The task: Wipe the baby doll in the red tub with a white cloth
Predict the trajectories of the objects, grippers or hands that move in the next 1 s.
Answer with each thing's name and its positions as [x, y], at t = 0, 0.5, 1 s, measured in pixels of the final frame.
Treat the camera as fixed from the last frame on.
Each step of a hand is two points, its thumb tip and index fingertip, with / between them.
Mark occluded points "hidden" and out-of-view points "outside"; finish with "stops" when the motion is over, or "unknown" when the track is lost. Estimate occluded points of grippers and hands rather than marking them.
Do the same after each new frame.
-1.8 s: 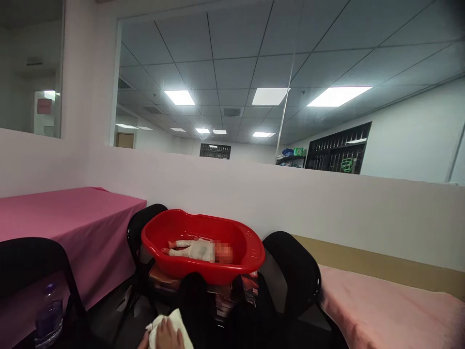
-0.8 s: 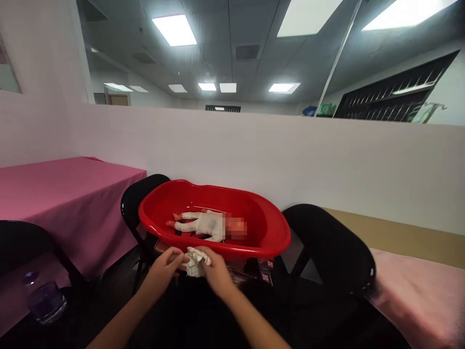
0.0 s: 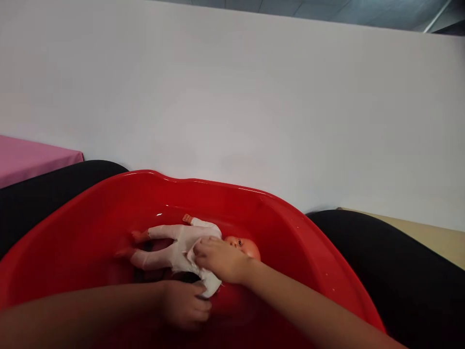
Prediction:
white cloth: [198, 252] [193, 278] [186, 308]
left hand: [203, 322]/[193, 328] [196, 296]/[208, 301] [196, 267]/[204, 269]

